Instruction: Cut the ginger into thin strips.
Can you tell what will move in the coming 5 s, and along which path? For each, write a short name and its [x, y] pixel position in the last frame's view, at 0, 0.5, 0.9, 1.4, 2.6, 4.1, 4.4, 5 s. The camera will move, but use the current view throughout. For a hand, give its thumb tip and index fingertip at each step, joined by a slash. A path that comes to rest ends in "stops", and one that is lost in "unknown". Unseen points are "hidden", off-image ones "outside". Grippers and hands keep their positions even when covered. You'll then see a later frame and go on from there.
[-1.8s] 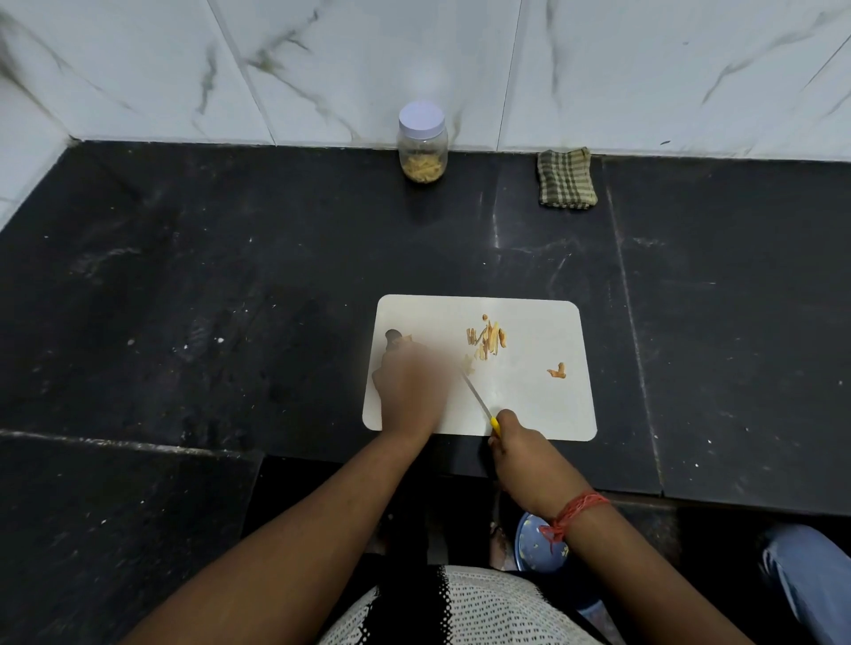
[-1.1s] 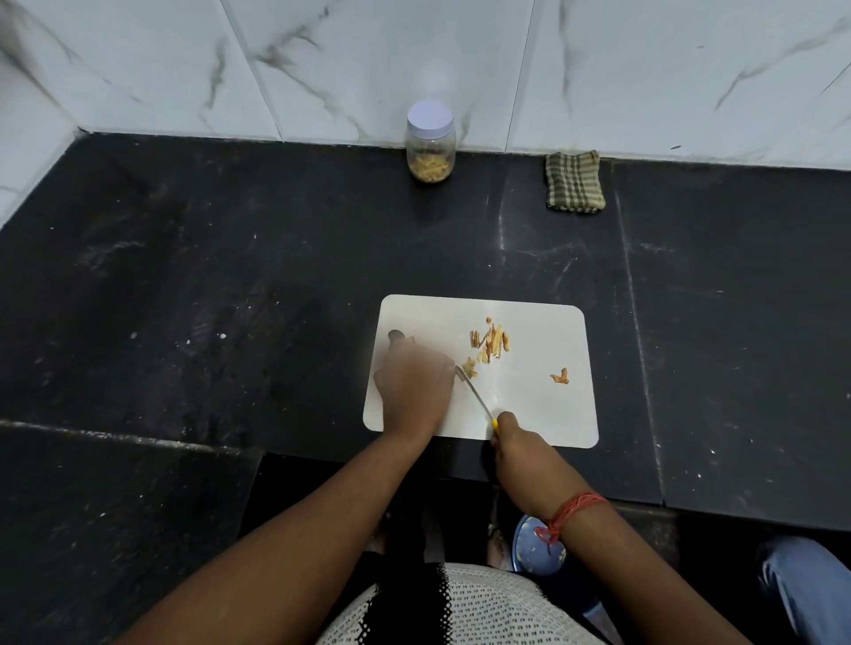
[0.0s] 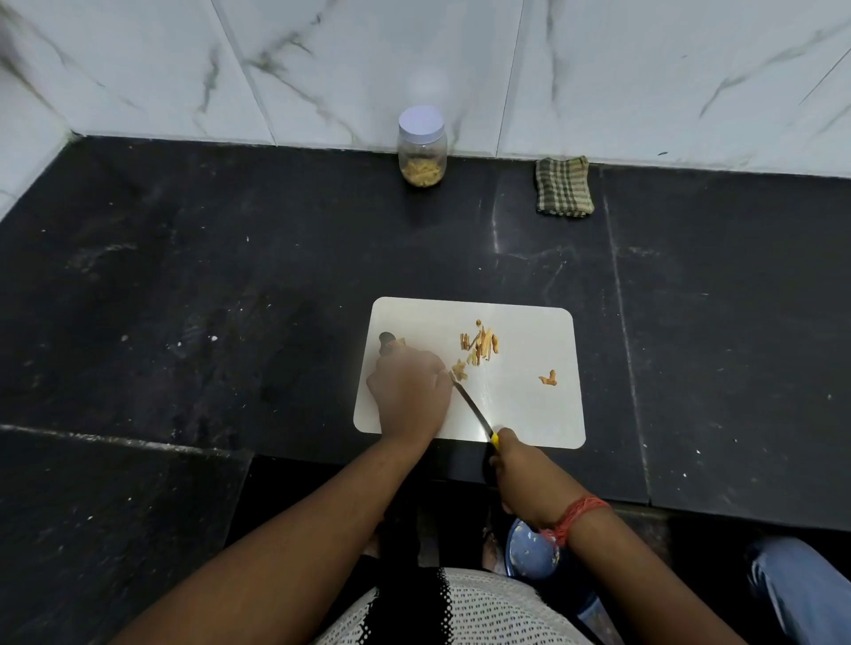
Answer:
yellow-handled knife: [485, 424] [507, 414] [515, 400] [519, 385] stops
pale ginger slice: [457, 370] [457, 368] [457, 367] [458, 366] [458, 362] [464, 359] [464, 358] [466, 352]
left hand: [442, 370]/[439, 369] [438, 378]/[442, 373] [452, 375]/[452, 359] [442, 351]/[443, 341] [448, 361]/[451, 356] [452, 345]/[448, 350] [452, 352]/[449, 349] [459, 358]/[453, 356]
right hand: [505, 465]/[498, 459] [498, 439]/[501, 449] [503, 422]/[507, 435] [507, 407]/[509, 421] [502, 404]/[507, 417] stops

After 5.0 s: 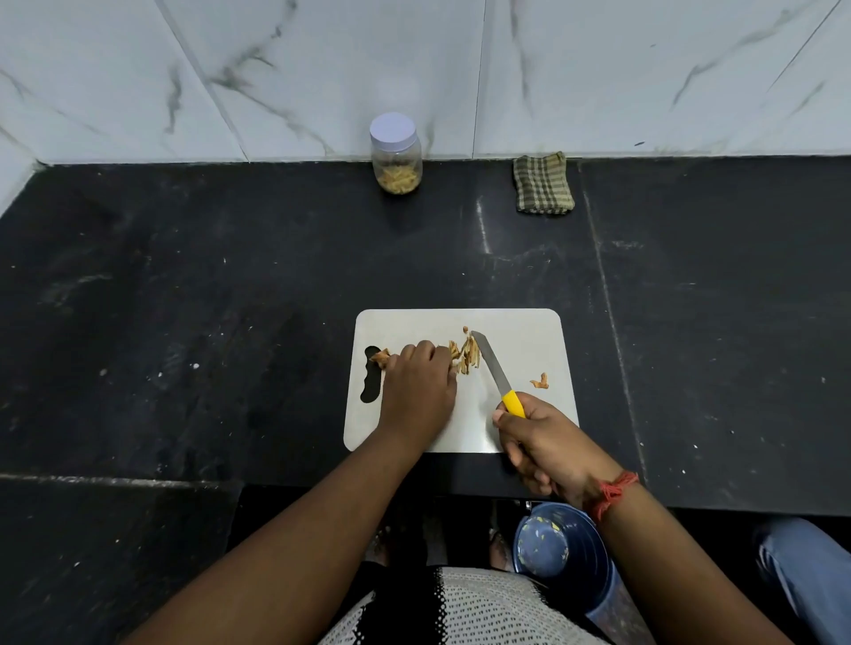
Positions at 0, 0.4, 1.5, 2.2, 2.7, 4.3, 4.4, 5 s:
yellow-handled knife: [505, 388] [505, 388] [448, 409] [439, 404] [437, 400] [431, 400] [432, 400] [454, 435]
brown ginger chunk: [382, 358] [393, 362] [411, 374] stops
left hand: [447, 368]/[442, 366] [396, 369]/[389, 355] [397, 378]/[407, 356] [408, 382]/[409, 370] [407, 383]/[409, 370] [410, 387]/[408, 380] stops
right hand: [495, 411]/[498, 425] [493, 411]/[498, 424] [450, 429]/[454, 439] [446, 429]/[449, 428] [450, 430]/[446, 421] [424, 438]/[435, 466] [440, 436]/[442, 470] [458, 463]/[461, 475]

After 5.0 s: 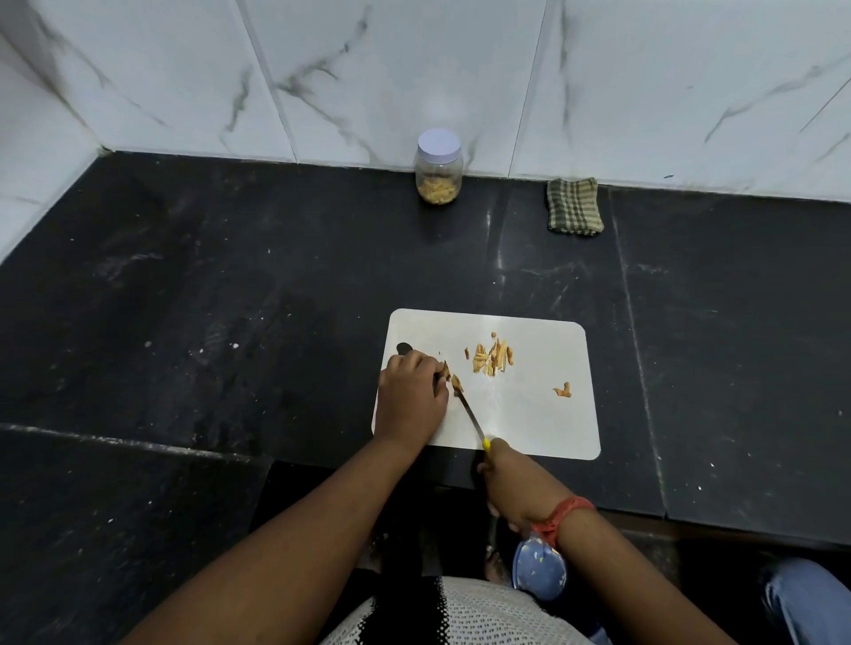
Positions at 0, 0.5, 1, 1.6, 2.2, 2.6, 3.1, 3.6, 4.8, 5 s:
yellow-handled knife: [480, 431] [496, 424] [489, 431] [499, 428] [505, 424] [496, 427] [489, 428] [485, 425] [492, 434] [485, 426]
pale ginger slice: [456, 383] [474, 374] [466, 384] stops
left hand: [438, 381]/[436, 374] [436, 377]/[439, 366] [452, 395]/[450, 391] [452, 392]/[447, 393] [455, 395]/[453, 395] [454, 400]/[454, 391] [458, 425]/[459, 393] stops
right hand: [483, 458]/[485, 469] [486, 447]/[490, 456] [484, 451]/[487, 465] [494, 446]/[495, 459] [497, 446]/[501, 458] [492, 448]/[494, 459] [486, 448]/[490, 457] [490, 451]/[491, 455] [490, 457]/[495, 465] [487, 450]/[489, 456]

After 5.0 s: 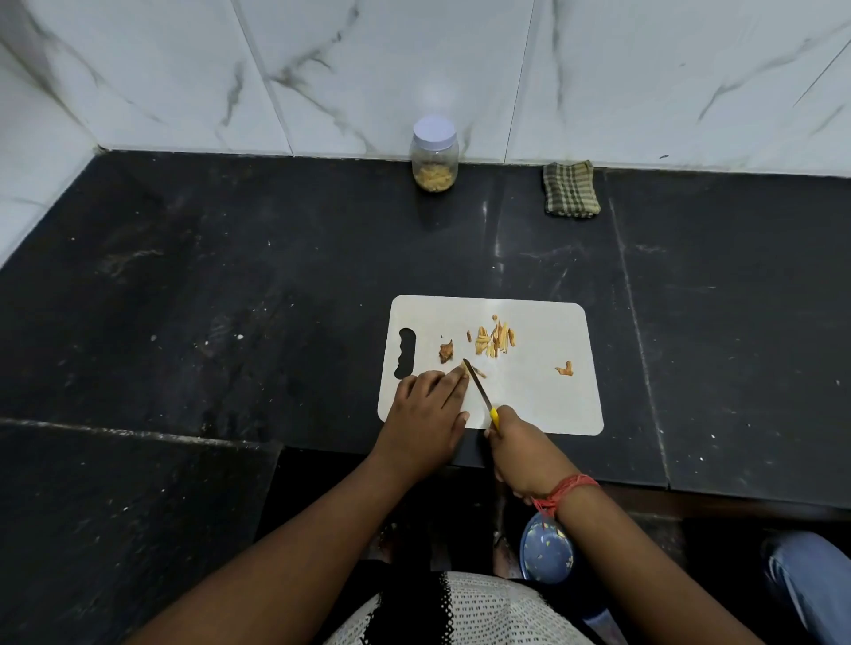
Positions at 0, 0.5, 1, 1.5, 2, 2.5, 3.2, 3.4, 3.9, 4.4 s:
yellow-handled knife: [489, 406] [486, 407] [495, 414] [486, 404] [484, 400] [484, 399] [494, 415] [497, 422] [505, 403] [491, 396]
left hand: [462, 411]/[460, 376] [464, 414]/[460, 378] [462, 414]/[459, 375] [462, 414]/[458, 375] [463, 415]/[458, 377] [462, 414]/[460, 376] [463, 410]/[460, 377] [463, 410]/[460, 376] [463, 411]/[460, 378] [462, 351]/[474, 363]
right hand: [492, 428]/[495, 434] [498, 441]/[494, 437] [490, 436]/[495, 445] [491, 429]/[492, 432] [492, 430]/[489, 428] [496, 430]/[489, 427] [506, 448]/[505, 449] [504, 455]/[503, 454] [495, 422]/[498, 435] [480, 415]/[490, 437]

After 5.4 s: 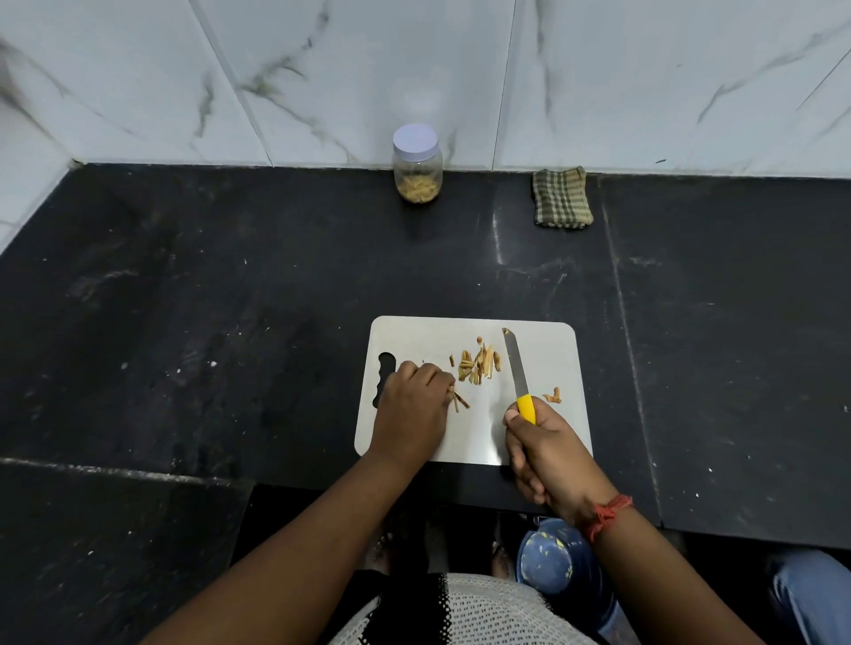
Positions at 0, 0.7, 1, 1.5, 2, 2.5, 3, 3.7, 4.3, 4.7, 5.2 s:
yellow-handled knife: [523, 391] [529, 379] [528, 380] [526, 382] [522, 387] [489, 402] [482, 408] [542, 384] [529, 379] [523, 383] [491, 392]
pale ginger slice: [457, 398] [465, 401] [467, 393] [470, 380] stops
left hand: [446, 391]/[447, 381] [455, 402]/[459, 389] [457, 394]/[460, 386] [467, 394]/[462, 382] [417, 378]/[420, 364] [422, 384]/[419, 366] [395, 377]/[398, 380] [464, 323]/[460, 340] [415, 323]/[418, 319] [435, 371]/[430, 365] [434, 378]/[429, 381]
right hand: [508, 410]/[512, 431] [515, 398]/[516, 419] [514, 398]/[515, 416] [511, 400]/[512, 418] [508, 406]/[509, 426] [479, 421]/[482, 438] [471, 427]/[477, 445] [523, 400]/[522, 415] [512, 395]/[512, 412] [506, 399]/[506, 415] [478, 408]/[481, 427]

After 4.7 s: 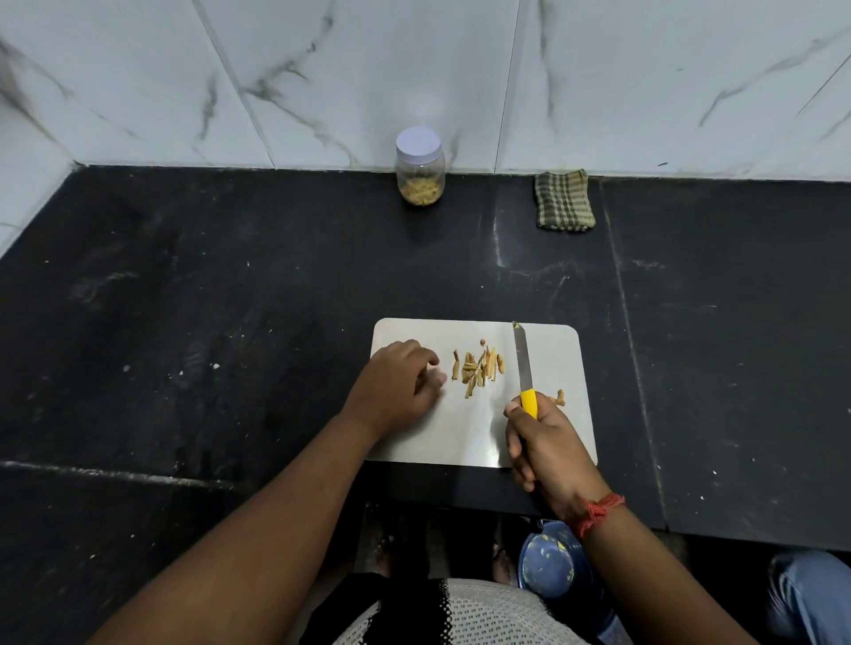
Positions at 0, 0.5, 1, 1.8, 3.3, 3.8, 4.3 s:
yellow-handled knife: [528, 386] [496, 395] [479, 405] [475, 406] [457, 412] stops
left hand: [439, 373]/[434, 368] [438, 380]/[433, 384] [432, 375]/[424, 376] [433, 388]/[433, 377] [436, 390]/[432, 389] stops
right hand: [510, 402]/[510, 418] [483, 410]/[486, 430] [469, 420]/[475, 439] [470, 422]/[474, 438] [477, 444]/[469, 428] [466, 441]/[463, 429] [471, 446]/[469, 433]

